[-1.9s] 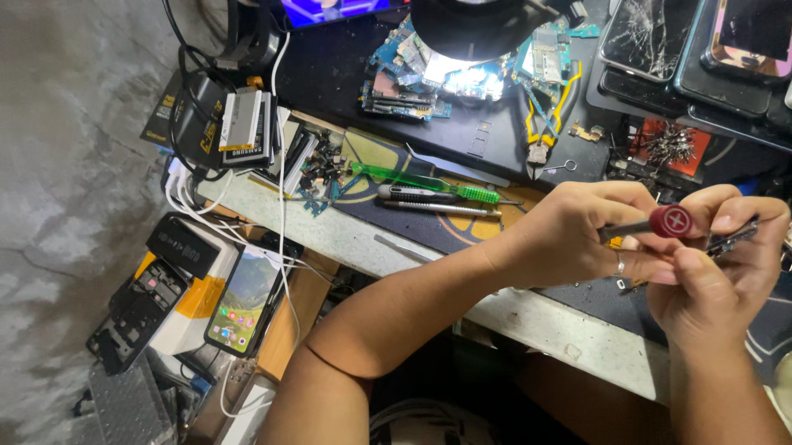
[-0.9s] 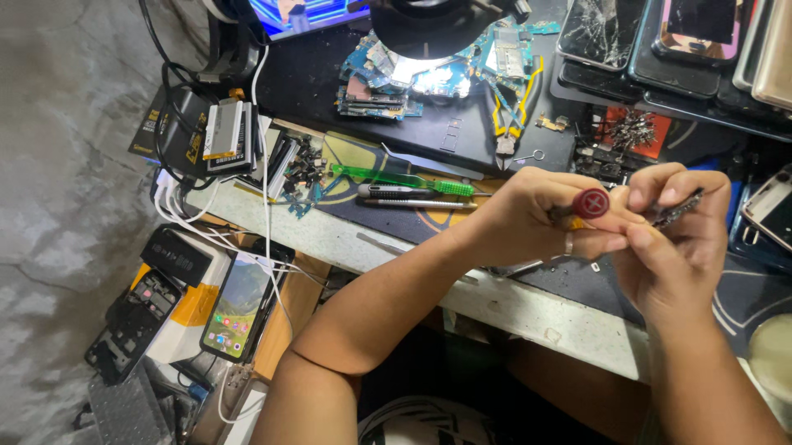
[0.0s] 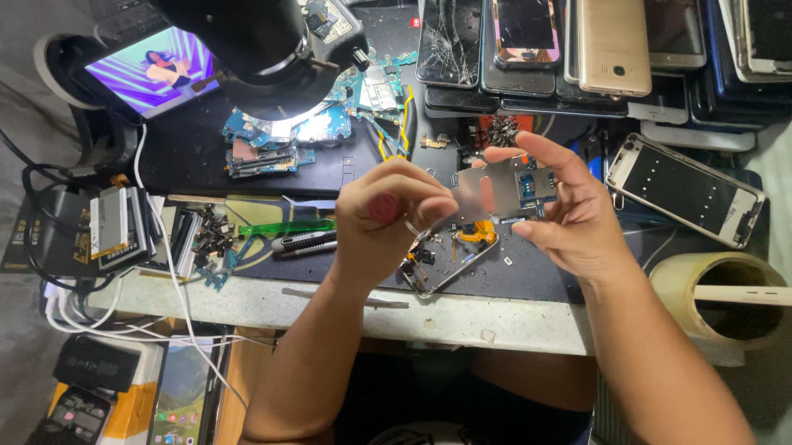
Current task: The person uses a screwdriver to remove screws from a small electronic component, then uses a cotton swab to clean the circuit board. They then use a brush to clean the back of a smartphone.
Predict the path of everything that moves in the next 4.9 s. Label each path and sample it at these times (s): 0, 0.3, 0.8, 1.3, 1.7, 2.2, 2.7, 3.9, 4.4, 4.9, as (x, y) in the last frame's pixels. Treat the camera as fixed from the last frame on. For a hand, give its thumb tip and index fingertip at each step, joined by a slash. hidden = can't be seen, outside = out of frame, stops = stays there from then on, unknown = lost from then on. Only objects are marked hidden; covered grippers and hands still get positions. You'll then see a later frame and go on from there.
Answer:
red-capped precision screwdriver: (385, 208) (356, 188) (371, 215) (363, 267) (344, 266) stops
phone circuit board: (510, 188) (504, 187) (539, 155) (559, 134) (557, 140) (530, 246) (531, 279) (532, 274) (537, 276) (530, 282)
thin metal pry tool: (340, 298) (340, 298) (340, 298) (340, 298) (340, 298) (370, 300) (398, 336) (487, 364) (476, 346) (470, 372)
left hand: (451, 209)/(444, 201) (425, 186)/(418, 190) (369, 217)/(363, 202) (357, 274)/(358, 251) (311, 299)/(330, 282) (345, 304)/(356, 293) (419, 344)/(406, 330) (508, 341)/(494, 346) (503, 323)/(493, 331) (509, 330)/(496, 339)
right hand: (512, 231)/(523, 138) (513, 229)/(524, 136) (546, 194)/(565, 129) (575, 171)/(587, 128) (578, 170)/(573, 135) (547, 278)/(559, 237) (532, 297)/(542, 267) (534, 287)/(542, 261) (533, 288)/(542, 261) (528, 297)/(535, 266)

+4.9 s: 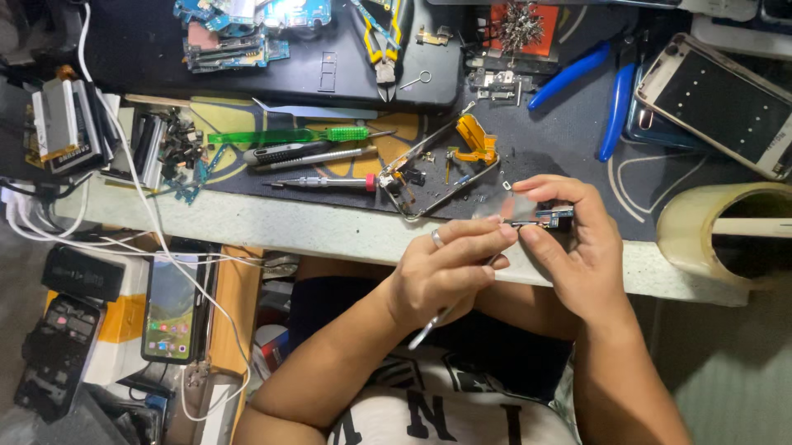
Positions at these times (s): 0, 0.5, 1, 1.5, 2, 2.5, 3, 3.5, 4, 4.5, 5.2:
phone circuit board: (530, 213) (535, 207) (543, 202) (549, 205) (546, 210) (559, 205) (562, 206) (563, 198) (575, 204) (572, 196) (567, 187)
thin metal pry tool: (455, 300) (453, 272) (471, 294) (531, 236) (530, 223) (580, 261) (576, 282) (546, 234) (411, 223) (456, 257) (480, 263)
left hand: (500, 260)/(485, 269) (507, 249)/(490, 247) (510, 258)/(495, 264) (511, 235)/(526, 204) (523, 232)/(536, 209) (537, 227)/(539, 205) (541, 234)/(540, 224) (532, 223)/(536, 206) (465, 224)/(495, 224) (506, 234)/(512, 222) (509, 239)/(517, 228)
right hand: (524, 229)/(537, 195) (529, 227)/(545, 182) (539, 215)/(555, 183) (541, 219)/(555, 192) (541, 226)/(552, 187) (551, 221)/(565, 192) (560, 225)/(575, 199) (551, 221)/(590, 177) (598, 207)/(607, 174) (572, 192)/(587, 173) (575, 177)/(584, 180)

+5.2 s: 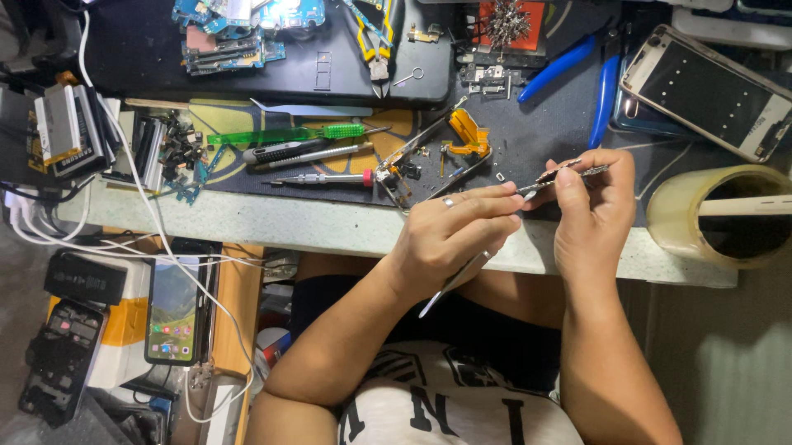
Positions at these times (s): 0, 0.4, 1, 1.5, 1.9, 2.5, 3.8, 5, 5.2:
phone circuit board: (559, 178) (560, 178) (560, 178) (565, 184) (562, 184) (562, 196) (557, 192) (566, 217) (560, 224)
thin metal pry tool: (476, 253) (478, 255) (478, 255) (489, 266) (440, 221) (444, 216) (476, 307) (487, 323) (492, 323)
left hand: (504, 229)/(511, 218) (509, 226)/(513, 217) (509, 227)/(514, 219) (508, 222)/(510, 214) (496, 205)/(486, 195) (490, 220)/(476, 211) (505, 255)/(477, 275) (515, 307)/(505, 310) (509, 317)/(505, 308)
right hand: (566, 169)/(576, 171) (567, 168)/(577, 172) (569, 168)/(576, 171) (566, 177)/(579, 172) (574, 177)/(582, 167) (584, 209)/(585, 162) (577, 214)/(599, 173) (611, 192)/(591, 157) (594, 212)/(586, 171)

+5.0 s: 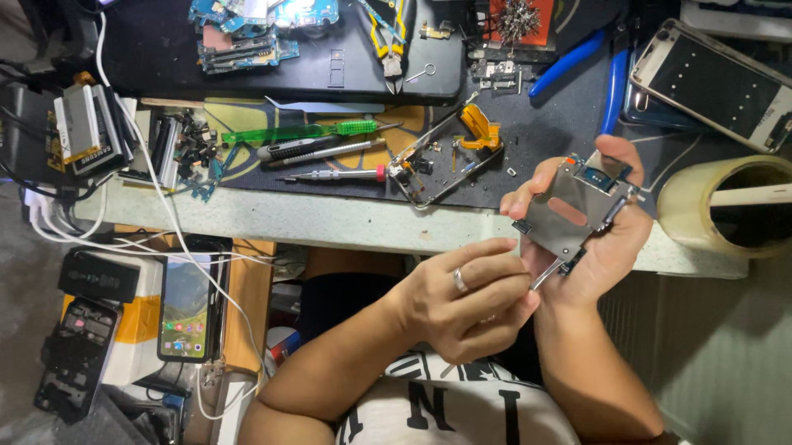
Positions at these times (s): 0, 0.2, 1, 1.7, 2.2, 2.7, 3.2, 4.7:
phone circuit board: (577, 210) (571, 217) (560, 227) (559, 229) (573, 226) (574, 207) (564, 210) (559, 208)
thin metal pry tool: (501, 315) (506, 315) (489, 320) (494, 322) (491, 317) (499, 303) (493, 241) (447, 164)
silver metal shield plate: hidden hidden hidden hidden hidden hidden (551, 232) (475, 161)
left hand: (528, 299)/(519, 301) (523, 309)/(518, 300) (514, 302)/(525, 296) (513, 303)/(522, 297) (507, 285)/(517, 285) (510, 295)/(520, 283) (526, 253)/(539, 223) (463, 148)/(464, 114)
right hand: (622, 184)/(602, 150) (605, 204)/(597, 164) (585, 209)/(586, 171) (598, 211)/(588, 175) (577, 211)/(599, 172) (628, 190)/(602, 158) (587, 189)/(567, 158) (591, 178)/(552, 139)

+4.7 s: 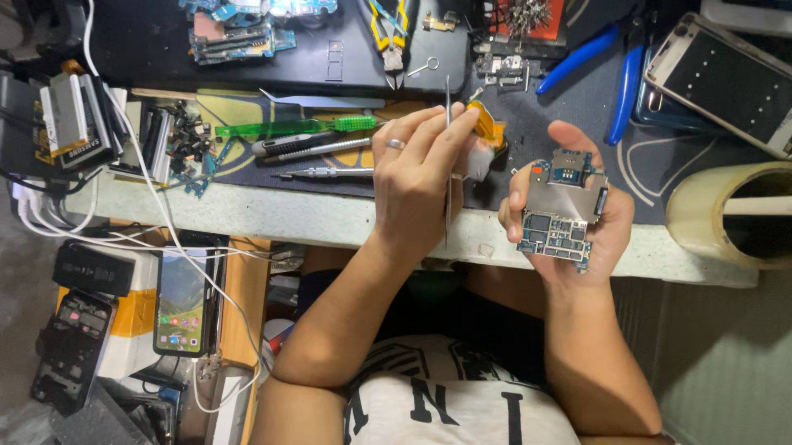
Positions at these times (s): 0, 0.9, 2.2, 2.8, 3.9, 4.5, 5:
phone circuit board: (563, 210) (580, 201) (602, 135) (557, 178) (561, 168) (555, 173) (561, 181)
thin metal pry tool: (448, 163) (485, 233) (514, 178) (505, 220) (507, 258) (513, 263) (522, 268)
silver metal shield plate: (478, 161) (461, 162) stops
left hand: (466, 147)/(467, 111) (553, 232)/(551, 202) (568, 143)/(549, 145) (536, 203)/(540, 182) (516, 248)/(531, 230) (525, 257)/(533, 241) (525, 275)/(533, 260)
right hand: (598, 180)/(558, 138) (543, 227)/(620, 182) (552, 133)/(636, 112) (633, 150)/(555, 111) (603, 145)/(583, 100) (598, 154)/(573, 117) (596, 157)/(574, 126)

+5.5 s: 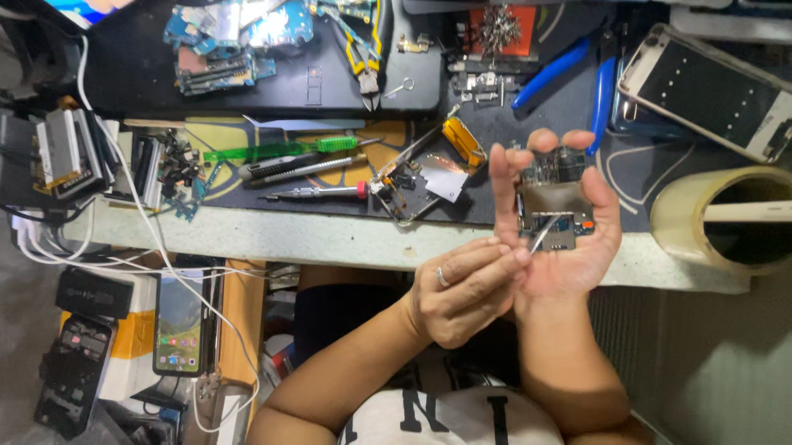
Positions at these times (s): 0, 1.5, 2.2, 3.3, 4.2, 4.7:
phone circuit board: (554, 200) (564, 192) (571, 196) (556, 200) (547, 211) (554, 202)
thin metal pry tool: (514, 282) (471, 259) (483, 281) (471, 224) (484, 230) (482, 220)
left hand: (512, 279)/(509, 272) (492, 256)/(489, 248) (515, 244)/(508, 241) (507, 229)/(514, 196) (520, 199)/(515, 182) (520, 227)/(527, 188)
right hand: (589, 174)/(580, 155) (634, 163)/(556, 180) (619, 185)/(550, 162) (619, 180)/(534, 166) (602, 188)/(532, 174) (615, 178)/(530, 180)

